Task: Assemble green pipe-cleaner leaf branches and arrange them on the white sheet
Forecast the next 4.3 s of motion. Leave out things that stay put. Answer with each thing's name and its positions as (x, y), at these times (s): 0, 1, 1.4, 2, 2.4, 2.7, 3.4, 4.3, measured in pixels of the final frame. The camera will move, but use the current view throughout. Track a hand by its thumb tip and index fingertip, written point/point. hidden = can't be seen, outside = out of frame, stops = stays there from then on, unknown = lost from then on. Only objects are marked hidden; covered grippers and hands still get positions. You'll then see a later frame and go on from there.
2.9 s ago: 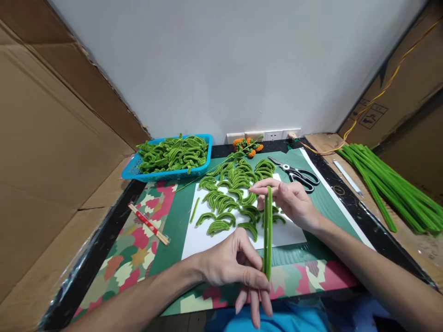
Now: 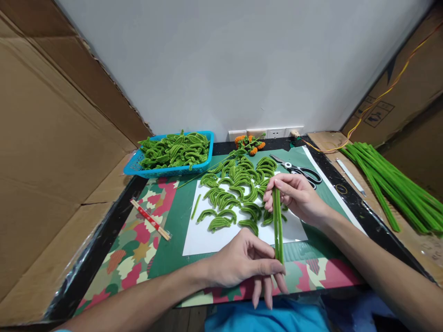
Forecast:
long folded green pipe cleaner: (278, 227) (279, 226) (279, 230) (276, 232) (274, 233) (274, 233) (273, 237) (273, 242)
left hand: (289, 267)/(285, 295) (291, 271)/(287, 292) (289, 276)/(279, 294) (278, 245)/(288, 263) (282, 252)/(282, 272) (283, 257)/(281, 274) (284, 277)/(285, 276) (286, 292)/(286, 291)
right hand: (274, 182)/(268, 190) (276, 181)/(271, 186) (272, 186)/(269, 191) (269, 186)/(265, 190) (267, 190)/(264, 193) (268, 190)/(265, 193) (267, 195)/(262, 194) (264, 198)/(263, 197)

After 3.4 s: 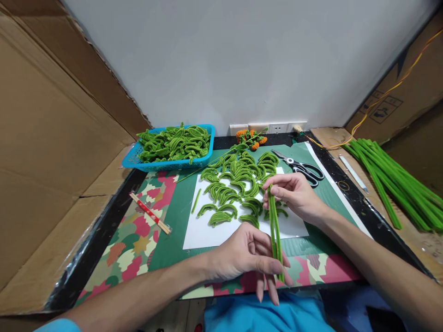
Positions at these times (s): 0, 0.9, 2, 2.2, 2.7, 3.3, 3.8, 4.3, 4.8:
long folded green pipe cleaner: (275, 232) (275, 237) (278, 238) (275, 231) (263, 231) (254, 201) (263, 185) (314, 148) (280, 241)
left hand: (287, 273)/(286, 271) (287, 287)/(287, 285) (284, 292)/(282, 289) (281, 270)/(283, 269) (271, 226)/(277, 243) (263, 214)/(262, 200) (252, 195)/(250, 186) (266, 272)/(273, 277) (266, 219)/(278, 245)
right hand: (269, 190)/(264, 189) (266, 193)/(264, 192) (273, 192)/(266, 194) (275, 188)/(267, 189) (267, 191)/(260, 189) (274, 193)/(271, 188) (269, 205)/(266, 198) (311, 148)/(305, 152) (284, 237)/(278, 226)

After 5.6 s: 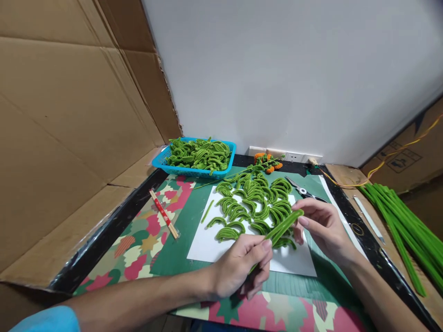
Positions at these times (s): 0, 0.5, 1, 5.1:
long folded green pipe cleaner: (280, 231) (291, 254) (337, 232) (315, 224)
left hand: (272, 240)/(262, 265) (275, 243)/(275, 289) (215, 187)/(202, 199) unknown
right hand: (298, 221)/(293, 212) (302, 213)/(297, 212) (316, 197)/(313, 200) (279, 268)/(278, 268)

